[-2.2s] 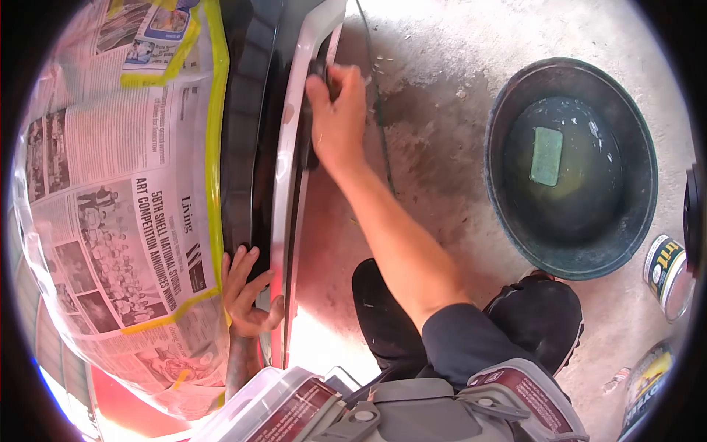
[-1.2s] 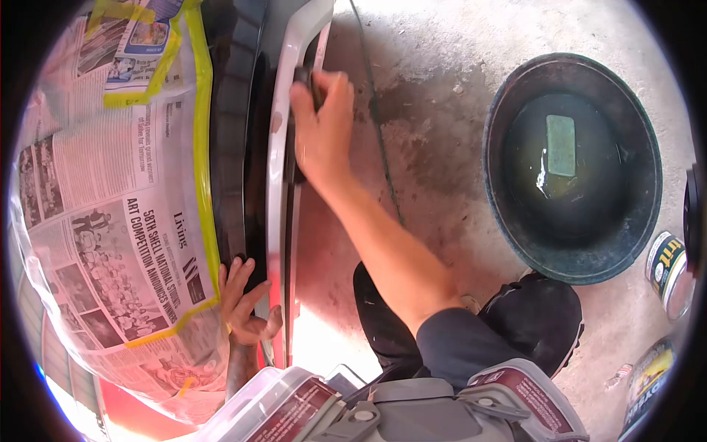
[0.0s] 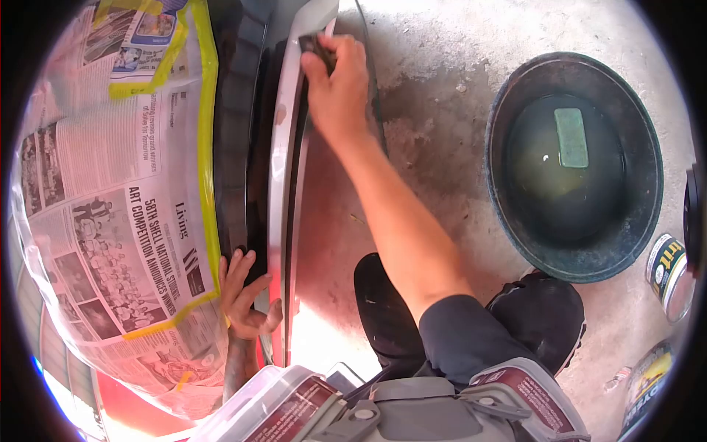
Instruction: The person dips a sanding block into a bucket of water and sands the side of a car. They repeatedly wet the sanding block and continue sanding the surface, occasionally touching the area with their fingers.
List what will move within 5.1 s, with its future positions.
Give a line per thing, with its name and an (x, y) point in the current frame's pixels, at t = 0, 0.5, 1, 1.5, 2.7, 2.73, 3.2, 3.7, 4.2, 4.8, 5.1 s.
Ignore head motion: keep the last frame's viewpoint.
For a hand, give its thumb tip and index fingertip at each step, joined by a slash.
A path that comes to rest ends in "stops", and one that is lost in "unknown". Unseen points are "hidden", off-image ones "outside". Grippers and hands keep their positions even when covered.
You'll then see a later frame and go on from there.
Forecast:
black sandpaper sheet: (317, 51) (312, 79) (313, 99) (317, 62) (311, 83) (315, 71) (316, 65) (312, 71) (311, 62) (318, 44) (319, 41)
long dark red sanding block: (321, 60) (308, 125) (320, 109) (325, 72) (320, 95) (325, 82) (326, 77) (322, 83) (322, 75) (329, 56) (330, 52)
right hand: (302, 66)/(321, 48) (305, 88)/(320, 81) (307, 105)/(318, 90) (307, 86)/(319, 70) (304, 92)/(317, 74) (305, 82)/(320, 65) (306, 81)/(319, 65) (303, 85)/(315, 68) (303, 77)/(314, 62) (306, 66)/(317, 49) (305, 63)/(318, 46)

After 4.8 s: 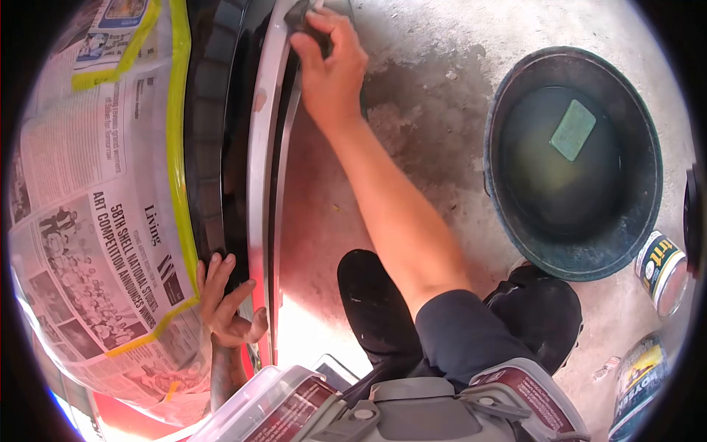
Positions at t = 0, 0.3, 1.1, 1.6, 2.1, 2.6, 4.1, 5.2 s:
black sandpaper sheet: (306, 21) (307, 17) (355, 49) (306, 116) (572, 131) (557, 93) (298, 44) (310, 33)
long dark red sanding block: (317, 34) (318, 30) (361, 55) (299, 125) (578, 159) (551, 119) (307, 54) (319, 44)
right hand: (290, 45)/(304, 27) (290, 42)/(306, 23) (335, 59)/(355, 13) (308, 132)/(285, 68) (568, 99)/(573, 100) (556, 52)/(561, 58) (291, 46)/(309, 19) (296, 51)/(312, 24)

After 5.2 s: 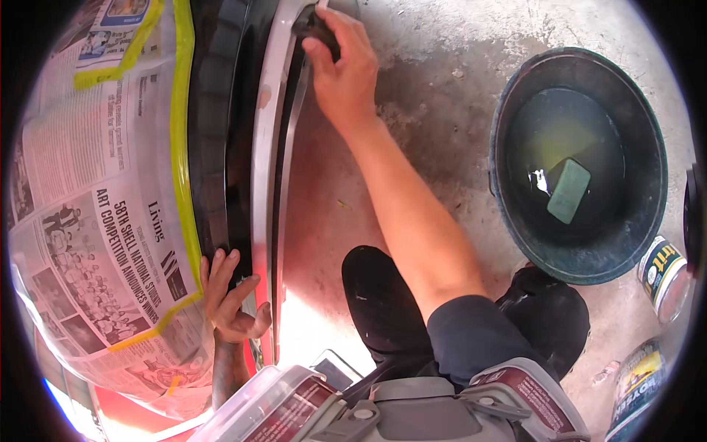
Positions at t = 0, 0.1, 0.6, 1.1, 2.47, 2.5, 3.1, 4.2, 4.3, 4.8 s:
black sandpaper sheet: (316, 30) (307, 52) (316, 19) (308, 47) (301, 76) (301, 70) (329, 79) (333, 86) (338, 85) (303, 70)
long dark red sanding block: (325, 41) (319, 64) (326, 29) (317, 59) (311, 88) (312, 81) (324, 84) (362, 119) (341, 122) (298, 117)
right hand: (302, 48)/(318, 20) (299, 55)/(314, 27) (300, 33)/(319, 7) (302, 51)/(316, 23) (288, 79)/(307, 50) (289, 67)/(309, 38) (330, 97)/(331, 13) (333, 95)/(326, 56) (343, 66)/(339, 59) (309, 51)/(305, 55)

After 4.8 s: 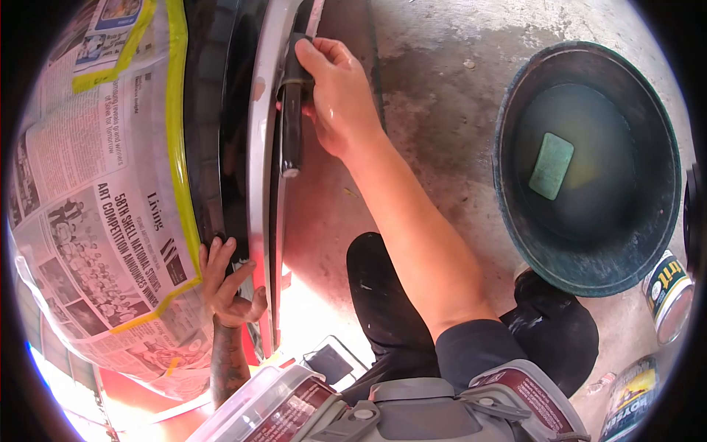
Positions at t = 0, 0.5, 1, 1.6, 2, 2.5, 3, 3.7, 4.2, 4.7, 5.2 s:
black sandpaper sheet: (297, 61) (300, 27) (299, 41) (309, 14) (308, 15) (296, 40) (305, 10) (284, 92) (577, 147) (575, 121) (352, 7)
long dark red sanding block: (293, 108) (290, 73) (291, 89) (319, 22) (317, 24) (308, 51) (315, 20) (299, 100) (575, 151) (571, 126) (414, 17)
left hand: (261, 283)/(250, 264) (260, 286)/(250, 265) (261, 287)/(250, 267) (261, 287)/(250, 266) (260, 288)/(251, 267) (260, 287)/(251, 267) (260, 288)/(250, 268) (262, 286)/(251, 266) (257, 287)/(246, 266) (255, 290)/(242, 271) (254, 293)/(237, 274)
right hand: (302, 42)/(300, 45) (303, 15)/(310, 18) (302, 22)/(306, 27) (295, 34)/(316, 7) (291, 32)/(306, 6) (286, 47)/(300, 22) (287, 28)/(305, 2) (277, 104)/(286, 69) (578, 161)/(580, 133) (576, 140)/(572, 110) (339, 24)/outside

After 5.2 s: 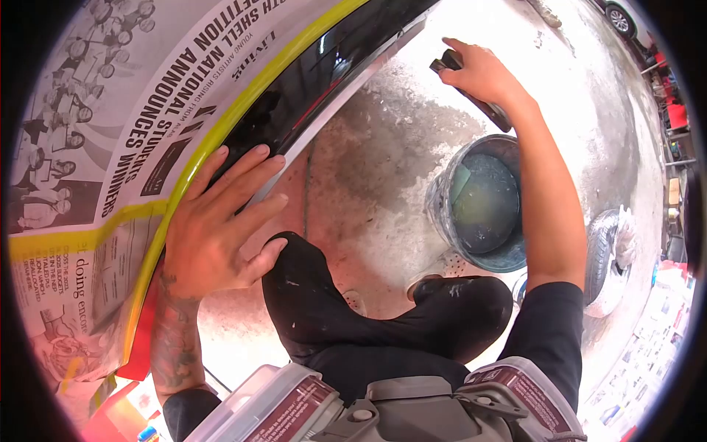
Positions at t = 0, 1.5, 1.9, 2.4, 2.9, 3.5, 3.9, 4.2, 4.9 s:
black sandpaper sheet: (450, 66) (437, 143) (430, 144) (411, 107) (416, 111) (415, 113) (423, 120) (431, 118) (434, 118)
long dark red sanding block: (476, 96) (435, 169) (430, 169) (411, 159) (421, 124) (414, 139) (422, 140) stops
left hand: (266, 240)/(271, 205) (434, 135)/(429, 127) (439, 136)/(429, 116) (420, 94)/(410, 85) (419, 94)/(419, 87) (412, 105)/(420, 91) (421, 113)/(421, 94) (433, 108)/(431, 89) (415, 62)/(431, 50)
right hand: (442, 70)/(444, 36) (459, 138)/(439, 121) (456, 134)/(430, 115) (434, 130)/(419, 121) (414, 117)/(429, 105) (425, 116)/(421, 109) (434, 121)/(423, 114) (429, 123)/(425, 111) (432, 119)/(432, 115)

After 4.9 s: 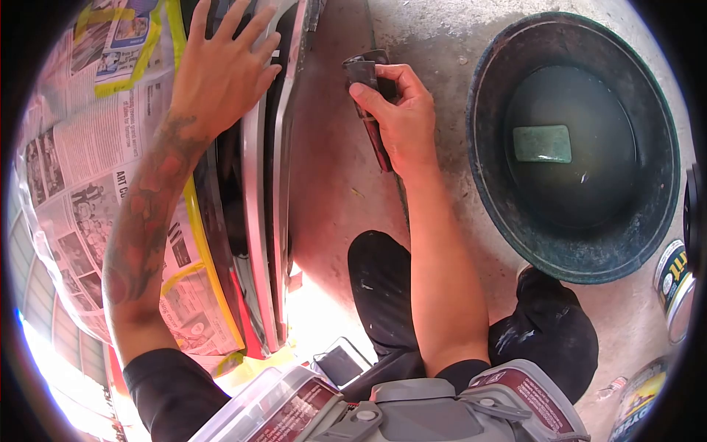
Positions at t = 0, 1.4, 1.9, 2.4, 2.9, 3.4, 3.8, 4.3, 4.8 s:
black sandpaper sheet: (363, 82) (281, 62) (280, 72) (284, 46) (278, 43) (287, 27) (285, 44) (290, 31) (282, 36)
long dark red sanding block: (374, 115) (276, 95) (274, 107) (296, 50) (292, 46) (300, 32) (298, 48) (302, 36) (296, 39)
left hand: (271, 63)/(279, 32) (246, 224)/(237, 192) stops
right hand: (352, 88)/(366, 76) (278, 60)/(279, 62) (276, 64)/(280, 67) (279, 63)/(291, 46) (271, 50)/(289, 34) (281, 44)/(293, 29) (280, 60)/(291, 44) (283, 46)/(294, 30) (278, 54)/(287, 37)

